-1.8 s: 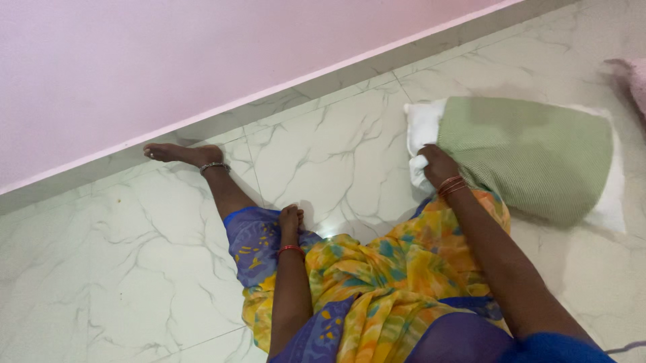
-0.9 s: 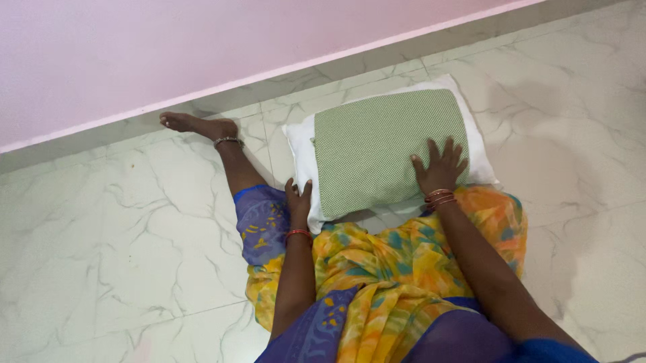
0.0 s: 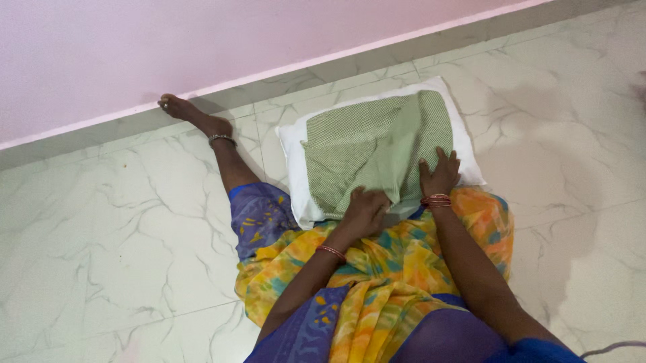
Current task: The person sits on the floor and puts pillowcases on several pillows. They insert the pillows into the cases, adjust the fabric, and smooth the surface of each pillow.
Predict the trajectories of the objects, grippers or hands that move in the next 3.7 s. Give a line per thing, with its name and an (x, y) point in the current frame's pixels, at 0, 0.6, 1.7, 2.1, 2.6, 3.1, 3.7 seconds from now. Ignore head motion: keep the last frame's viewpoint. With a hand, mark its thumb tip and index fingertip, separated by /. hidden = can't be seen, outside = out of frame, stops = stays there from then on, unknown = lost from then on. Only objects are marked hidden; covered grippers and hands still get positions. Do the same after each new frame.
white pillow: (378, 153) (378, 153) (378, 153) (378, 153) (378, 153) (378, 153) (432, 145)
green checked pillowcase: (376, 153) (384, 165) (349, 156) (369, 167) (352, 112) (297, 105) (290, 132)
left hand: (382, 207)/(382, 203) (342, 240)/(347, 230) (327, 215)/(302, 193) (228, 199)/(227, 188) (174, 148)/(172, 125) (211, 168)/(191, 167) (310, 171)/(298, 161)
right hand: (421, 160)/(442, 147) (463, 141)/(482, 138) (411, 144)/(410, 152) (503, 142)/(488, 147) (469, 92)/(461, 85) (366, 212)/(359, 178) (395, 189)/(393, 172)

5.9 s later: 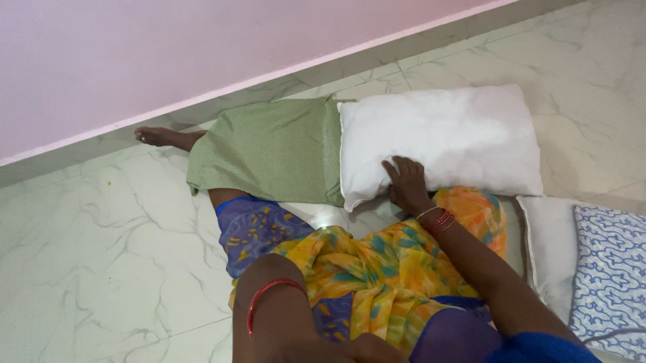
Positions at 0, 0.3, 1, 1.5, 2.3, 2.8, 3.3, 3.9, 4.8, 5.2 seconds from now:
white pillow: (439, 143) (440, 146) (406, 164) (414, 171) (450, 145) (445, 150) (448, 152) (437, 152) (426, 150) (428, 147)
green checked pillowcase: (271, 151) (271, 151) (271, 151) (271, 151) (271, 151) (286, 160) (289, 157) (288, 158) (272, 167) (316, 163)
right hand: (393, 187)/(384, 163) (374, 199)/(365, 165) (388, 205)/(383, 183) (374, 219)/(364, 173) (412, 163)/(417, 142) (383, 170)/(389, 150) (383, 173)/(389, 152) (375, 164)/(380, 147) (356, 170)/(355, 158) (360, 190)/(361, 173)

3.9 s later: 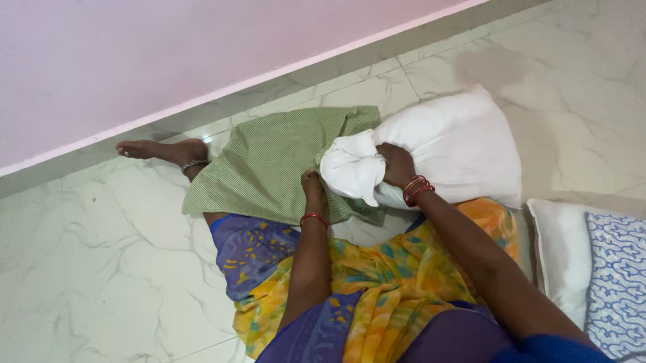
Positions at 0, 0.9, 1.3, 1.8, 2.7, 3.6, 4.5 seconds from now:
white pillow: (429, 153) (418, 151) (420, 148) (407, 163) (398, 183) (404, 158) (386, 139)
green checked pillowcase: (283, 164) (267, 174) (310, 169) (298, 179) (284, 193) (308, 179) (306, 153)
left hand: (314, 165)/(319, 168) (328, 160)/(325, 148) (387, 178)/(390, 166) (350, 187)/(331, 172) (316, 169)/(310, 152) (431, 202)/(431, 199) (349, 199)/(337, 193)
right hand: (369, 167)/(374, 150) (350, 174)/(349, 162) (356, 193)/(356, 176) (376, 139)/(383, 109) (371, 210)/(377, 175) (366, 157)/(372, 146) (402, 161)/(400, 153)

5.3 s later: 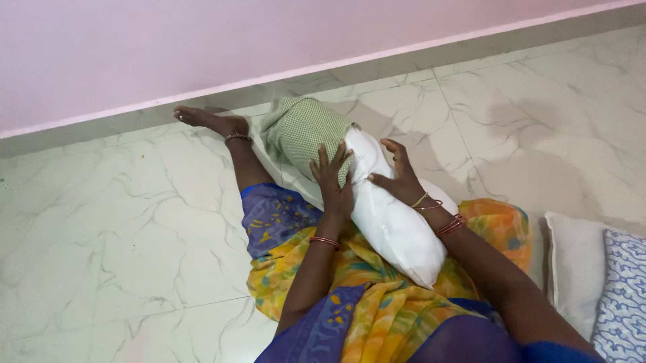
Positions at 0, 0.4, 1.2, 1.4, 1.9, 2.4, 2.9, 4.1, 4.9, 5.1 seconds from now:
white pillow: (376, 192) (388, 229) (396, 213) (398, 203) (401, 181) (408, 197) (411, 201) (371, 207) (391, 202) (392, 187)
green checked pillowcase: (308, 136) (322, 153) (309, 184) (316, 180) (353, 135) (343, 136) (342, 140) (348, 132) (354, 122) (366, 115)
left hand: (350, 168)/(349, 149) (389, 196)/(395, 177) (404, 237)/(408, 213) (393, 233)/(398, 213) (369, 202)/(364, 199) (388, 154)/(391, 138) (394, 164)/(393, 160) (398, 175)/(402, 166) (389, 166)/(385, 144) (361, 160)/(358, 143)
right hand: (370, 177)/(377, 148) (367, 196)/(364, 178) (395, 178)/(394, 185) (405, 180)/(414, 184) (398, 205)/(401, 195) (382, 241)/(383, 227) (421, 229)/(440, 186) (387, 223)/(386, 205) (408, 207)/(410, 176) (419, 203)/(429, 177)

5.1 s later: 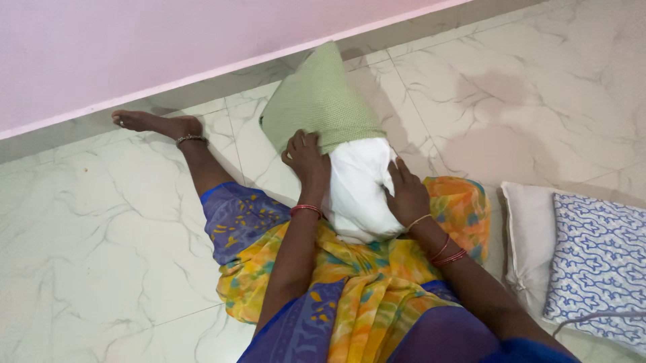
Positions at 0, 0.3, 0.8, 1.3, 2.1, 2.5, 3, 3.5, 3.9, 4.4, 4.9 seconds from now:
white pillow: (356, 176) (365, 171) (353, 187) (346, 178) (375, 162) (376, 166) (359, 176) (347, 179) (331, 174) (337, 178) (311, 187)
green checked pillowcase: (321, 106) (335, 109) (337, 110) (342, 112) (340, 111) (323, 123) (315, 125) (307, 127) (295, 125) (301, 131) (308, 136)
left hand: (322, 153)/(317, 135) (329, 162)/(332, 143) (347, 176)/(352, 164) (300, 180)/(297, 179) (330, 193)/(328, 205) (329, 213)/(322, 225) (366, 203)/(361, 195) (342, 197)/(337, 168) (325, 198)/(309, 169) (342, 174)/(344, 158) (348, 177)/(339, 164)
right hand: (384, 188)/(391, 162) (368, 224)/(373, 185) (367, 197)/(368, 171) (377, 190)/(381, 166) (346, 177)/(338, 161) (315, 178)/(315, 162) (382, 168)/(384, 161) (373, 173)/(375, 167) (356, 177)/(366, 185) (359, 199)/(370, 205) (384, 192)/(401, 207)

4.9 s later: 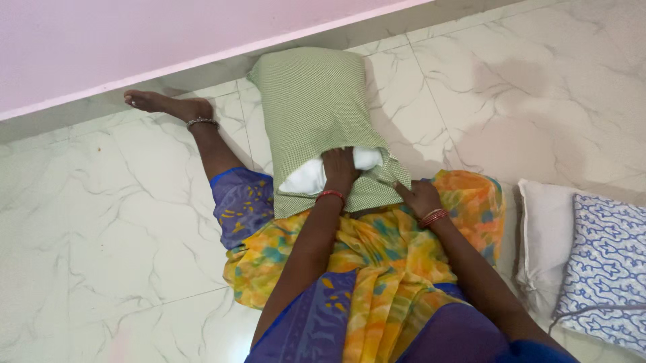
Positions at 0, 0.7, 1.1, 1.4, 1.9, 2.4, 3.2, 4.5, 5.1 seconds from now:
white pillow: (318, 173) (351, 162) (364, 149) (359, 152) hidden hidden hidden hidden hidden
green checked pillowcase: (318, 121) (323, 118) (326, 114) (318, 113) (325, 103) (325, 146) (333, 141) (333, 141) (332, 132)
left hand: (356, 165)/(348, 151) (353, 205)/(347, 191) (320, 173)/(312, 164) (321, 175)/(316, 165) (341, 185)/(334, 171) (343, 151)/(337, 143) (343, 142)/(324, 119) (329, 126)/(312, 107) (304, 124)/(275, 114)
right hand: (393, 183)/(409, 199) (419, 155)/(424, 166) (410, 145)/(420, 148) (383, 149)/(388, 146) (401, 140)/(392, 134) (418, 177)/(415, 178) (368, 128)/(380, 105) (368, 131)/(376, 109) (424, 132)/(433, 136)

